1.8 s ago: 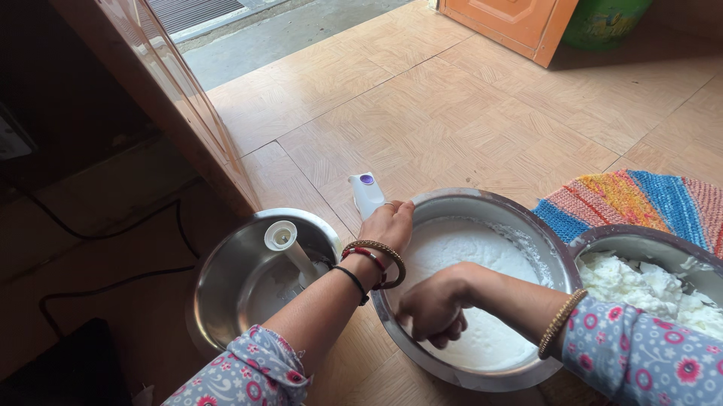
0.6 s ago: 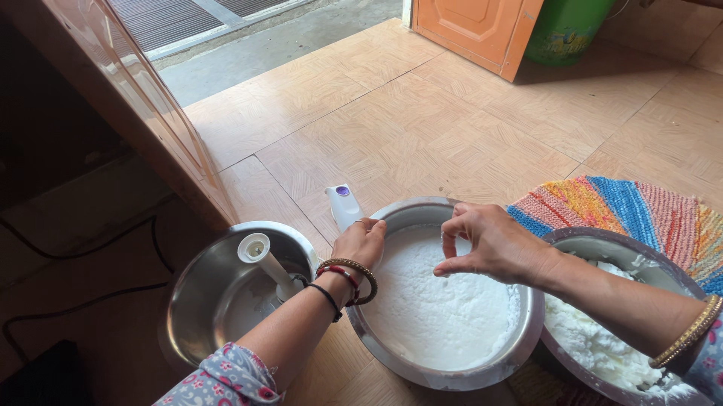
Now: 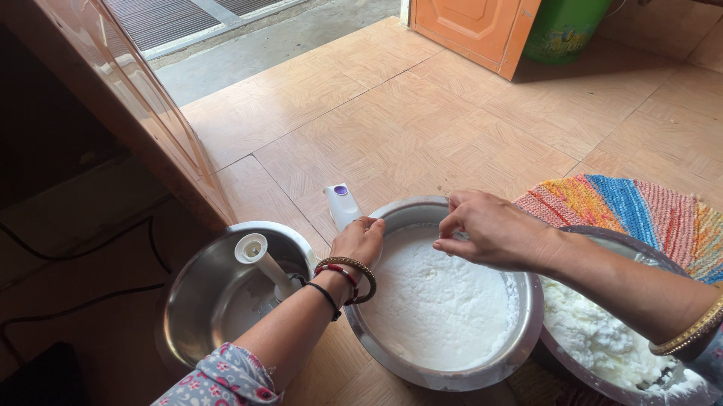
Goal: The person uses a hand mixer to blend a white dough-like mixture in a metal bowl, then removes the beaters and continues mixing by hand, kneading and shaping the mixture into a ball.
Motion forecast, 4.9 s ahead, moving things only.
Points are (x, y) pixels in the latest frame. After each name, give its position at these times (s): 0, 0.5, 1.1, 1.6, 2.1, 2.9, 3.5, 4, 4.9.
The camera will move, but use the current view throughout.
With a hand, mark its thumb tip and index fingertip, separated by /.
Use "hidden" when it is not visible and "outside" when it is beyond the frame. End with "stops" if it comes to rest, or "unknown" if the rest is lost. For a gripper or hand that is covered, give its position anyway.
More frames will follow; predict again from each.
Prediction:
left hand: (379, 220)/(375, 224) (380, 219)/(375, 222) (395, 235)/(381, 230) stops
right hand: (441, 250)/(447, 243) (445, 229)/(432, 230) (459, 225)/(442, 229) (498, 262)/(486, 262) (539, 296)/(507, 294) (483, 262)/(478, 262) (474, 277)/(482, 256) (496, 266)/(492, 273) (478, 264)/(467, 259)

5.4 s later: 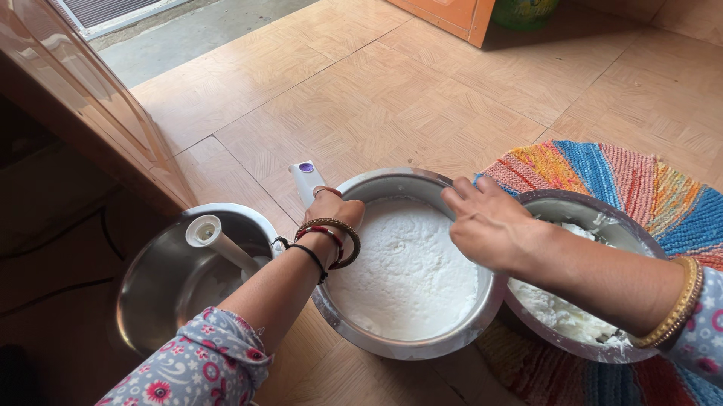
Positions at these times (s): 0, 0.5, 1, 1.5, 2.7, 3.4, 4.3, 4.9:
right hand: (477, 239)/(484, 237) (492, 307)/(504, 302) (443, 344)/(433, 346) (390, 322)/(347, 288) (404, 216)/(414, 231) (387, 256)/(387, 221) (376, 273)/(357, 250) (364, 291)/(347, 276)

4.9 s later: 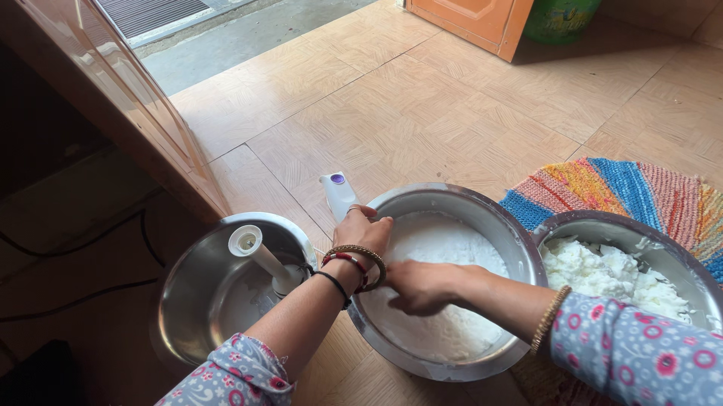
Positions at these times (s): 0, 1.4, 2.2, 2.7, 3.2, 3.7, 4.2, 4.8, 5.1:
white lump of butter: hidden (407, 329) (452, 273) (455, 268) (452, 268) (456, 272) (460, 270) (465, 272) (467, 273)
left hand: (387, 219)/(369, 215) (359, 243)/(365, 227) (349, 256)/(340, 234) (351, 260)/(343, 236) (352, 260)/(342, 234) (365, 262)/(341, 239) (375, 260)/(333, 251) (378, 265)/(335, 251) (372, 257)/(333, 249)
right hand: (393, 306)/(376, 289) (384, 305)/(382, 323) (447, 241)/(430, 260) (449, 233)/(433, 253) (446, 236)/(430, 255) (450, 238)/(435, 256) (456, 233)/(440, 251) (462, 233)/(444, 252) (467, 233)/(448, 251)

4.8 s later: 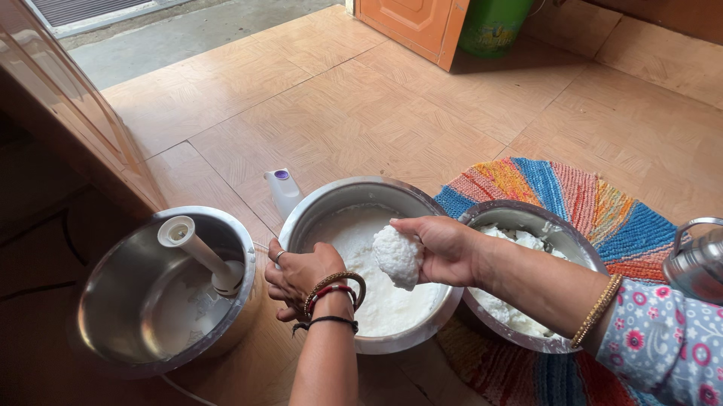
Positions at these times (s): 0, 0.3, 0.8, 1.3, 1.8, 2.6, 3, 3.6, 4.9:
white lump of butter: (398, 256) (399, 257) (403, 239) (400, 237) (410, 237) (426, 236) (423, 239) (482, 228) (524, 231)
left hand: (317, 254)/(274, 243) (311, 246)/(273, 241) (304, 252)/(277, 242) (301, 257)/(280, 243) (300, 254)/(277, 242) (296, 258)/(276, 243) (302, 257)/(274, 247) (300, 258)/(270, 252) (470, 249)/(467, 233)
right hand: (394, 220)/(379, 239) (398, 220)/(382, 237) (400, 203)/(382, 221) (398, 201)/(381, 220) (407, 202)/(389, 221) (423, 202)/(406, 221) (422, 204)/(403, 221) (479, 193)/(464, 213) (520, 197)/(517, 223)

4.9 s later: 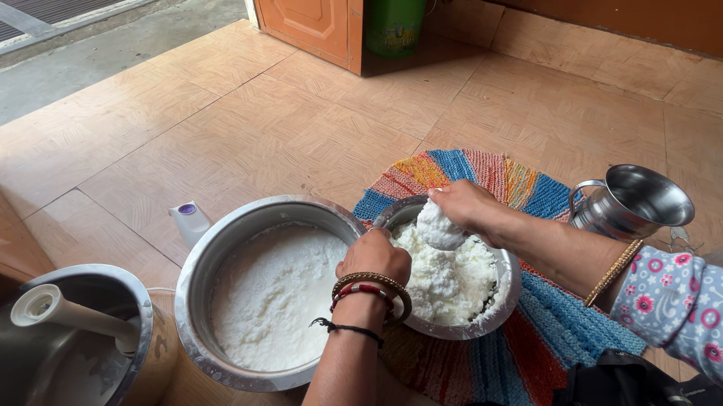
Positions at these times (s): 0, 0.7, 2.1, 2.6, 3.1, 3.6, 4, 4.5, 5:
white lump of butter: (439, 226) (437, 242) hidden hidden hidden hidden hidden hidden hidden
left hand: (389, 255)/(387, 238) (388, 260)/(384, 254) (291, 221)/(291, 224) (264, 221)/(267, 226) (258, 228)/(261, 235) (256, 222)/(259, 229) (261, 222)/(264, 228) (270, 223)/(273, 227) (274, 222)/(276, 226)
right hand: (431, 192)/(434, 218) (443, 192)/(440, 193) (333, 229)/(328, 231) (260, 253)/(273, 246) (300, 308)/(287, 301) (252, 334)/(249, 333) (293, 286)/(279, 287) (299, 300)/(303, 294) (283, 304)/(300, 294)

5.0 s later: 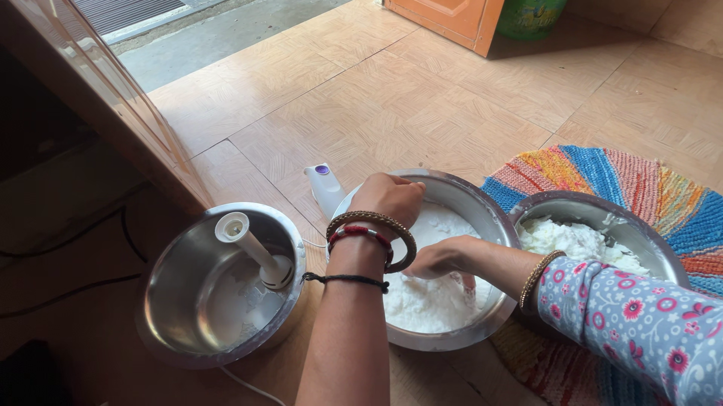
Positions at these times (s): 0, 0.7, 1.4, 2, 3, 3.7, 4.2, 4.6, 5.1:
white lump of butter: hidden (403, 310) (413, 273) (434, 244) (445, 235) stops
left hand: (419, 187)/(414, 192) (408, 185)/(404, 191) (425, 183)/(418, 189) (433, 181)/(425, 189) (439, 182)/(430, 192) stops
right hand: (398, 269)/(407, 265) (356, 292)/(367, 289) (390, 245)/(384, 260) (429, 214)/(416, 231) (443, 202)/(427, 219) (445, 201)/(428, 216) stops

